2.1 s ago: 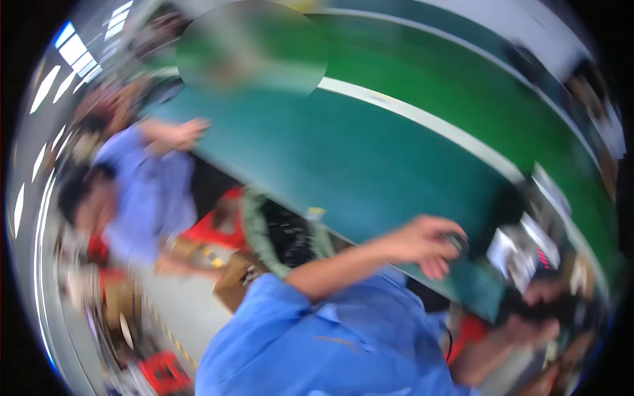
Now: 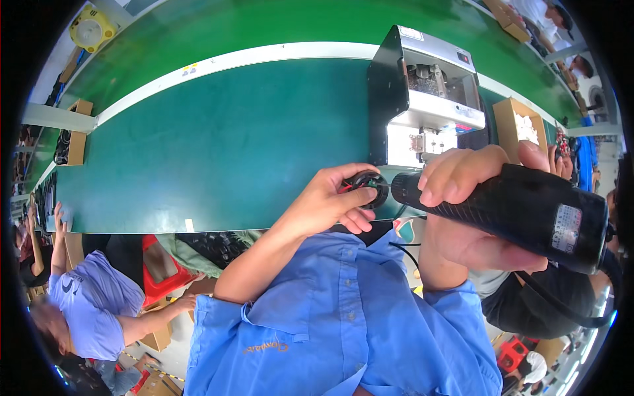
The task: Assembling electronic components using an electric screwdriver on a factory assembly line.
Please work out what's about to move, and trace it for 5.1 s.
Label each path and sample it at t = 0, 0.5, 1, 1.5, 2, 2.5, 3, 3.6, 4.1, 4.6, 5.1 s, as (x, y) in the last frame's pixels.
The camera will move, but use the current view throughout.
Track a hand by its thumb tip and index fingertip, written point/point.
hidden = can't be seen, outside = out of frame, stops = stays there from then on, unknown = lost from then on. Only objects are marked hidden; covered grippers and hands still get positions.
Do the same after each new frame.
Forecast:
black electric screwdriver: (505, 210) (507, 211) (506, 210) (495, 216) (499, 206) (486, 168) (448, 147) (443, 134) (446, 131) (469, 149) (476, 166)
round black component with red wires: (368, 189) (368, 191) (369, 189) (369, 193) (373, 192) (329, 174) (312, 163) (271, 142) (275, 142) (295, 153) (320, 156)
left hand: (375, 189)/(378, 175) (376, 191)/(379, 177) (377, 191)/(380, 177) (376, 193)/(381, 179) (374, 201)/(382, 187) (326, 178)/(312, 175) (312, 176)/(301, 163) (262, 136)/(281, 137) (272, 141)/(286, 134) (285, 143)/(306, 149) (327, 155)/(330, 148)
right hand: (538, 290)/(536, 128) (539, 290)/(537, 127) (543, 290)/(540, 128) (517, 307)/(503, 157) (540, 267)/(528, 145) (569, 195)/(533, 111) (568, 137)/(507, 79) (556, 99)/(500, 64) (555, 92)/(496, 63) (578, 137)/(529, 98) (583, 163)/(540, 127)

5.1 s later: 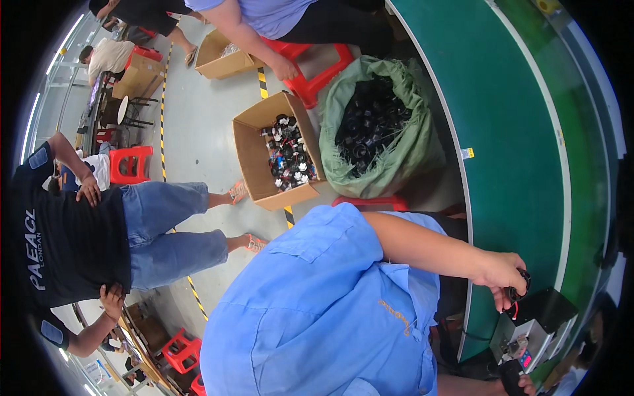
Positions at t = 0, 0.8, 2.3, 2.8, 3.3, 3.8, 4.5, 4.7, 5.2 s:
black electric screwdriver: (512, 379) (515, 386) outside (526, 393) (527, 393) (532, 388) (526, 391) (529, 378) (531, 376)
round black component with red wires: (517, 284) (514, 289) (495, 292) (495, 295) (496, 297) (495, 298) (513, 257) (534, 182) (535, 174)
left hand: (521, 293)/(520, 288) (519, 297)/(519, 294) (497, 299)/(502, 295) (498, 303)/(502, 299) (499, 306)/(502, 302) (500, 306)/(502, 302) (513, 270)/(521, 257) (543, 181)/(543, 182) (546, 152)/(541, 177)
right hand: outside outside outside/(554, 394) outside/(555, 390) outside/(556, 390) outside/(557, 378) outside/(554, 381) outside/(558, 367) outside/(558, 363)

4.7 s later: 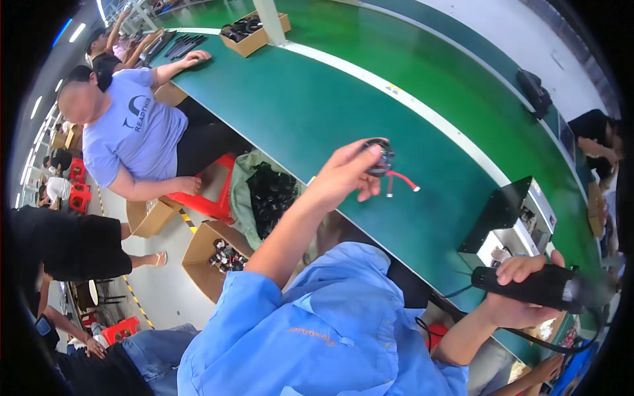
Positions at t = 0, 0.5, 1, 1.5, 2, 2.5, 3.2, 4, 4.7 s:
black electric screwdriver: (531, 286) (532, 283) (531, 285) (541, 278) (532, 288) (546, 275) (535, 257) stops
round black component with red wires: (376, 157) (371, 152) (336, 137) (305, 100) (284, 88) stops
left hand: (380, 150)/(392, 148) (364, 129)/(385, 147) (348, 149)/(333, 126) (313, 103)/(300, 93) (326, 108)/(316, 84) (397, 215)/(404, 212) (446, 245)/(448, 244) (452, 256)/(451, 249) (420, 264)/(436, 251)
right hand: (558, 318)/(558, 246) (554, 315)/(554, 243) (556, 309)/(552, 256) (560, 304)/(554, 251) (547, 317)/(551, 261) (532, 294)/(544, 244) (461, 334)/(499, 317) (496, 219)/(504, 209) (557, 229)/(566, 221)

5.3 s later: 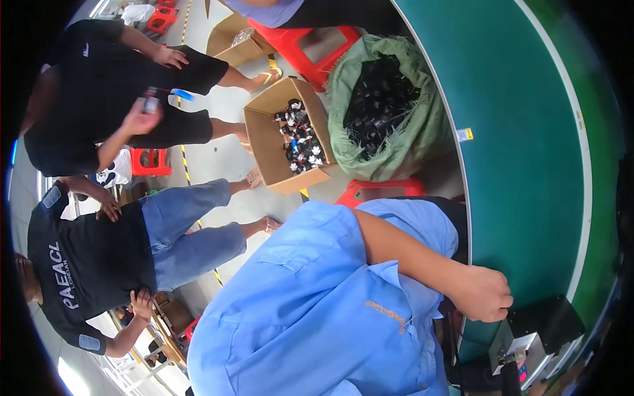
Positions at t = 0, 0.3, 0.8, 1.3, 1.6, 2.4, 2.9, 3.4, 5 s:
black electric screwdriver: (511, 380) (511, 380) (511, 380) (511, 380) (511, 380) (511, 380) (511, 380) (511, 380) outside
round black component with red wires: hidden hidden hidden (490, 316) (523, 276) (530, 281) (533, 283) (532, 286) (503, 318)
left hand: (486, 315)/(488, 306) (486, 318)/(490, 308) (486, 330)/(491, 334) (505, 235)/(505, 242) (523, 243)/(520, 241) (525, 266)/(527, 260) (525, 267)/(529, 246) (527, 277)/(538, 257) (501, 301)/(504, 294)
right hand: (540, 290)/(549, 277) (518, 352)/(532, 338) outside (468, 309)/(522, 304) (500, 260)/(540, 265) (499, 269)/(541, 273) (506, 271)/(541, 282) (503, 271)/(537, 286) outside

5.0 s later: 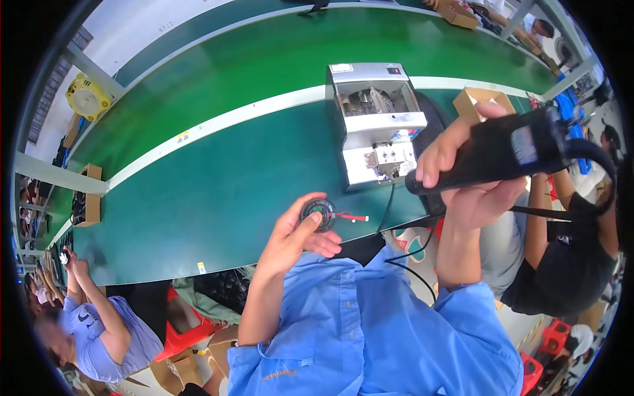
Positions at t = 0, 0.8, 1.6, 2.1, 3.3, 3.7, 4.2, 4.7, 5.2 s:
black electric screwdriver: (490, 153) (452, 164) (404, 187) (388, 192) (504, 152) (467, 112) (449, 184) (425, 161) (415, 168)
round black component with red wires: (318, 215) (331, 213) (333, 213) (333, 213) (310, 211) (312, 208) (321, 212) (343, 197) (352, 193)
left hand: (317, 212)/(325, 198) (331, 211)/(336, 198) (332, 211)/(338, 197) (333, 212)/(339, 199) (305, 214)/(309, 197) (316, 215)/(298, 189) (332, 215)/(323, 202) (346, 210)/(343, 208) (354, 208)/(354, 185)
right hand: (536, 187)/(471, 92) (526, 191)/(444, 83) (485, 239)/(403, 96) (467, 251)/(376, 122) (560, 195)/(507, 85) (507, 145)/(435, 64) (529, 218)/(449, 104) (520, 151)/(460, 105) (522, 141)/(450, 85)

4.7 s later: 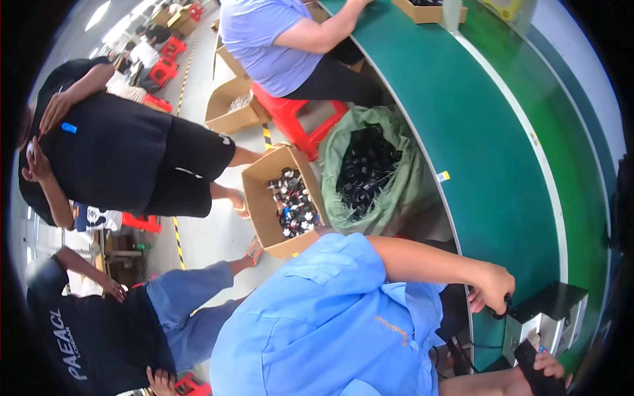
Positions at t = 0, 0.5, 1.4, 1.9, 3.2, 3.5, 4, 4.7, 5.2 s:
black electric screwdriver: (540, 371) (539, 367) (540, 388) (542, 383) (548, 369) (548, 364) (545, 362) (549, 369) (545, 372)
round black component with red wires: (502, 305) (503, 310) (504, 307) (498, 307) (498, 307) (498, 308) (498, 306) (486, 117) (456, 80)
left hand: (494, 310)/(491, 303) (497, 317)/(506, 309) (496, 316)/(492, 316) (496, 314)/(500, 308) (497, 312)/(500, 309) (497, 312)/(500, 309) (496, 313)/(501, 313) (486, 114)/(486, 111) (449, 71)/(426, 63)

